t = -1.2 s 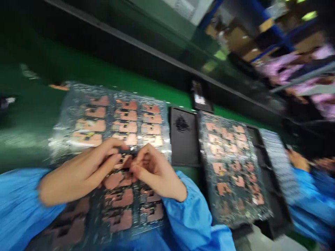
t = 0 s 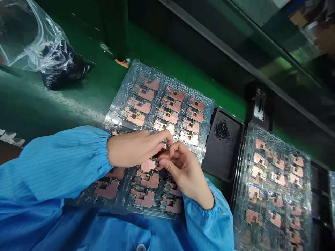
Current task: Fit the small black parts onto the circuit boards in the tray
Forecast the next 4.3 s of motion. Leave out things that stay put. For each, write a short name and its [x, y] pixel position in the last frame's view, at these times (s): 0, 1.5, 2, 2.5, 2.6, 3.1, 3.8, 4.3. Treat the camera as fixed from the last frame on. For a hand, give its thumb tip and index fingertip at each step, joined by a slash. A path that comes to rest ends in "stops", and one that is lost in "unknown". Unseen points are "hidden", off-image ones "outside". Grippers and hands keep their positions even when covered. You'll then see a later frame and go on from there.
copper-shielded circuit board: [150, 165] [146, 170] [158, 169] [123, 153] [118, 154] stops
copper-shielded circuit board: [115, 173] [115, 173] [115, 173] [115, 173] [115, 173] [112, 167] [114, 168] [137, 198]
right hand: [160, 158]/[171, 157] [162, 165]/[173, 163] [165, 185]/[172, 165] [221, 143]/[221, 143] [220, 143]/[220, 143] [222, 141]/[221, 140] [202, 167]/[201, 167] [147, 198]/[148, 197]

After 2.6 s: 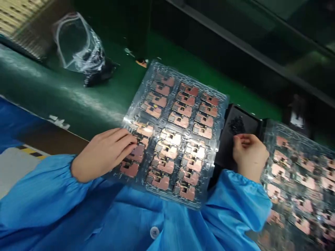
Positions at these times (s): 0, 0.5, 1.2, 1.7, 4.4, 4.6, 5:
copper-shielded circuit board: [136, 153] [132, 152] [133, 154] [155, 176] hidden [135, 156] [135, 156]
left hand: [134, 146]/[133, 144] [124, 152]/[128, 145] [120, 171]/[121, 166] [151, 165]/[156, 157] unknown
right hand: [234, 138]/[234, 138] [235, 137]/[235, 136] [215, 153]/[214, 154] [166, 171]/[166, 174] [235, 136]/[232, 137] [235, 137]/[231, 138] [243, 130]/[238, 132]

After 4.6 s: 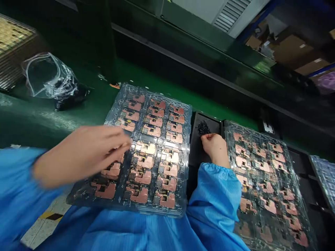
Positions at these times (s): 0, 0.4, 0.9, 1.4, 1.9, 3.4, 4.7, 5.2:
copper-shielded circuit board: [158, 103] [161, 104] [168, 133] [167, 142] [166, 141] [159, 103] [163, 103] [163, 103]
copper-shielded circuit board: [156, 112] [156, 112] [156, 112] [156, 112] [156, 112] [156, 112] [157, 113] [170, 146]
left hand: [129, 145]/[132, 146] [158, 104]/[155, 102] [169, 121]/[172, 116] [168, 130]/[175, 126] [168, 132]/[174, 127] [157, 97]/[154, 98] [159, 110]/[156, 109] [173, 137]/[169, 142]
right hand: [205, 138]/[202, 140] [204, 131]/[201, 134] [180, 136]/[178, 140] [176, 140]/[174, 143] [173, 139]/[173, 143] [215, 139]/[213, 138] [206, 133]/[204, 137] [179, 143]/[177, 146]

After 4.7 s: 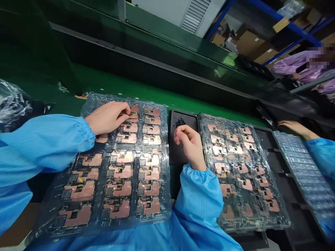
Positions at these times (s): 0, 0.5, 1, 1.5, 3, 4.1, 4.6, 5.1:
copper-shielded circuit board: [130, 118] [143, 150] [143, 152] [142, 154] [131, 117] stops
copper-shielded circuit board: [128, 128] [128, 128] [128, 128] [128, 128] [128, 128] [131, 127] [140, 141] [140, 144]
left hand: [129, 115]/[129, 114] [143, 141]/[142, 147] [144, 144]/[143, 151] [143, 144]/[141, 151] [126, 123]/[124, 123] [126, 126]/[125, 125] [140, 133]/[146, 130] [139, 134]/[147, 132]
right hand: [178, 131]/[177, 134] [149, 146]/[151, 149] [149, 150]/[149, 152] [149, 149]/[148, 152] [180, 133]/[179, 133] [158, 137]/[157, 141] [149, 139]/[149, 140] [148, 140]/[147, 142]

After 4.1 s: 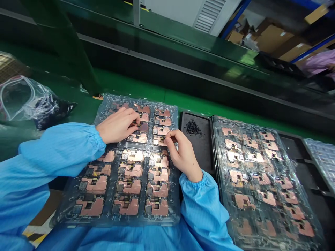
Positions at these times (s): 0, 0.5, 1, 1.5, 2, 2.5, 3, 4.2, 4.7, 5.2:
copper-shielded circuit board: [141, 127] [150, 141] [150, 144] [151, 145] [149, 149] [152, 150] [137, 125] stops
copper-shielded circuit board: [137, 138] [137, 138] [137, 138] [137, 138] [137, 138] [137, 138] [137, 138] [140, 138] [139, 136] [150, 145]
left hand: [137, 125]/[136, 124] [150, 133]/[156, 131] [150, 134]/[157, 132] [151, 135]/[159, 132] [151, 138]/[160, 135] [152, 139]/[157, 138] [136, 120]/[134, 120] [138, 139]/[137, 131] [135, 133]/[136, 133] [149, 139]/[154, 137]
right hand: [168, 138]/[167, 142] [159, 139]/[159, 141] [158, 140]/[157, 143] [157, 141]/[159, 142] [156, 144]/[157, 148] [156, 143]/[157, 149] [192, 135]/[191, 136] unknown

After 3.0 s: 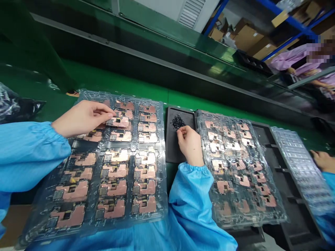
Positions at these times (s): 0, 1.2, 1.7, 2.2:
copper-shielded circuit board: [120, 136] [123, 136] [122, 134] [133, 143]
left hand: [116, 117]/[116, 117] [121, 137]/[120, 129] [117, 131]/[118, 131] [131, 136]/[137, 134]

